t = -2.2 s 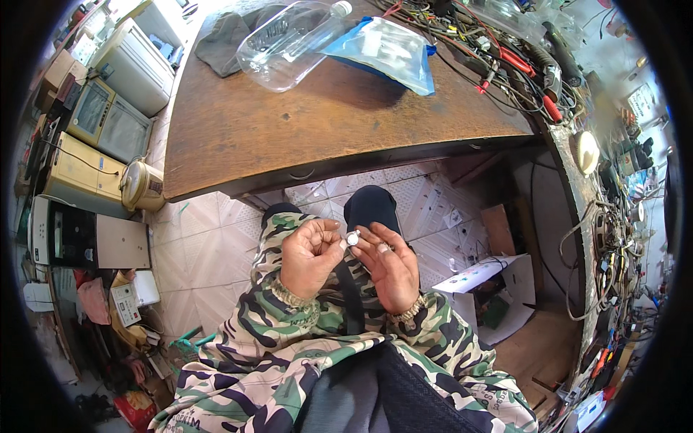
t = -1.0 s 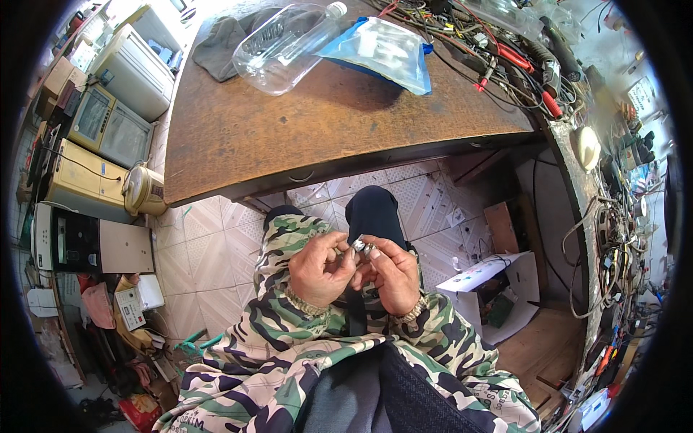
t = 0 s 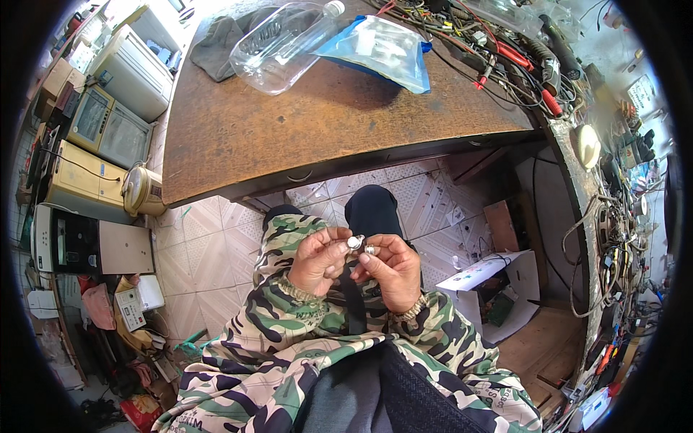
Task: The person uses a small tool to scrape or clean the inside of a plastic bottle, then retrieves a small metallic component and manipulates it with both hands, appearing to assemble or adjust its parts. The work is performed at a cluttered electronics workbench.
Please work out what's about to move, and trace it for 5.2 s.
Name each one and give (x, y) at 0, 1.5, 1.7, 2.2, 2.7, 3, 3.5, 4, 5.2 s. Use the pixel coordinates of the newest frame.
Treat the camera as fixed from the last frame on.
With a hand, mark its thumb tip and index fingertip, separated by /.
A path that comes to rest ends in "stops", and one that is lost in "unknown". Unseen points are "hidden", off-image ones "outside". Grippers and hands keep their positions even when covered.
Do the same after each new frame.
left hand: (343, 245)/(349, 234) (347, 250)/(354, 239) (351, 252)/(358, 241) (350, 253)/(357, 242) (348, 252)/(356, 242) (349, 252)/(355, 241) (352, 254)/(357, 243) (352, 253)/(358, 244) (359, 261)/(360, 245)

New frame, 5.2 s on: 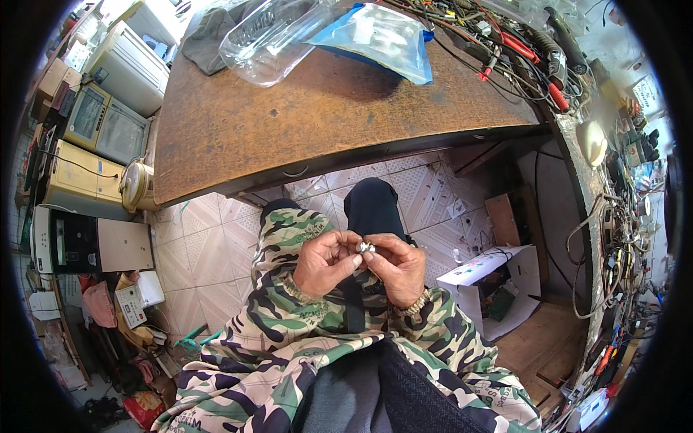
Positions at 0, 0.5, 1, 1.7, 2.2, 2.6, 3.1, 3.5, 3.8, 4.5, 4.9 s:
small shiny metal component: (364, 247) (359, 250) (359, 253) (357, 254) (355, 254) (356, 253) (354, 259) (350, 264) (354, 267) (344, 262) (348, 262)
left hand: (358, 258)/(359, 242) (357, 261)/(358, 244) (356, 264)/(357, 248) (358, 265)/(356, 247) (356, 263)/(357, 246) (355, 263)/(358, 245) (356, 268)/(357, 252) (364, 274)/(361, 256) (362, 272)/(359, 257) (340, 271)/(348, 256) (345, 271)/(353, 255)
right hand: (367, 255)/(365, 241) (368, 256)/(366, 244) (370, 255)/(366, 246) (368, 257)/(368, 249) (367, 260)/(369, 241) (367, 264)/(371, 244) (366, 265)/(369, 248) (355, 272)/(356, 255) (369, 270)/(364, 264) (378, 269)/(377, 262) (371, 271)/(373, 262)

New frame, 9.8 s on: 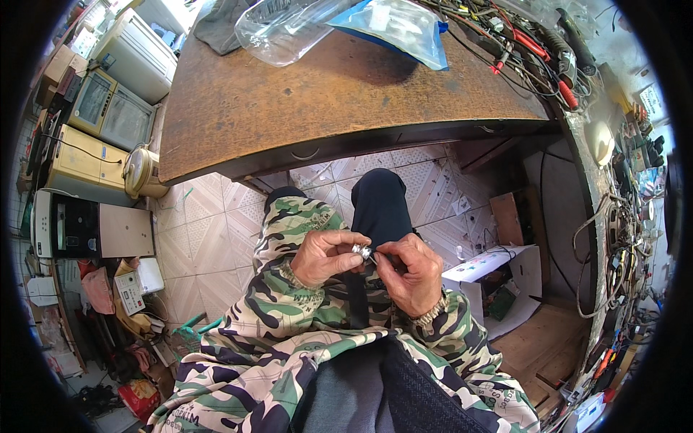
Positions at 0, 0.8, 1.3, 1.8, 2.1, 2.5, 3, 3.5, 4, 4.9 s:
right hand: (381, 256)/(384, 249) (374, 254)/(377, 246) (368, 257)/(370, 246) (372, 255)/(372, 244) (374, 255)/(375, 244) (374, 252)/(376, 243) (374, 254)/(373, 245) stops

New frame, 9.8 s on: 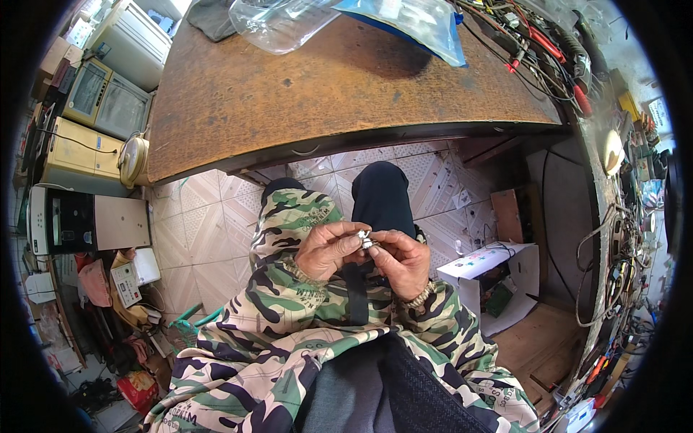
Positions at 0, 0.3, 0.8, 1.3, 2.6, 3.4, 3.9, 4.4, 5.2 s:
small shiny metal component: (365, 239) (366, 240) (366, 240) (365, 242) (349, 240) (353, 257) (355, 250) (354, 248) (348, 241)
left hand: (351, 240)/(365, 229) (355, 243)/(367, 231) (356, 246)/(366, 231) (360, 248)/(366, 233) (338, 241)/(352, 231) (350, 265)/(355, 244) (355, 261)/(356, 242) (357, 258)/(359, 239) (332, 235)/(350, 228)
right hand: (373, 251)/(369, 237) (374, 249)/(375, 235) (372, 249)/(374, 235) (377, 244)/(380, 249) (377, 247)/(371, 247) (371, 263)/(372, 262) (371, 257)/(374, 256) (371, 254)/(374, 256) (359, 248)/(364, 241)

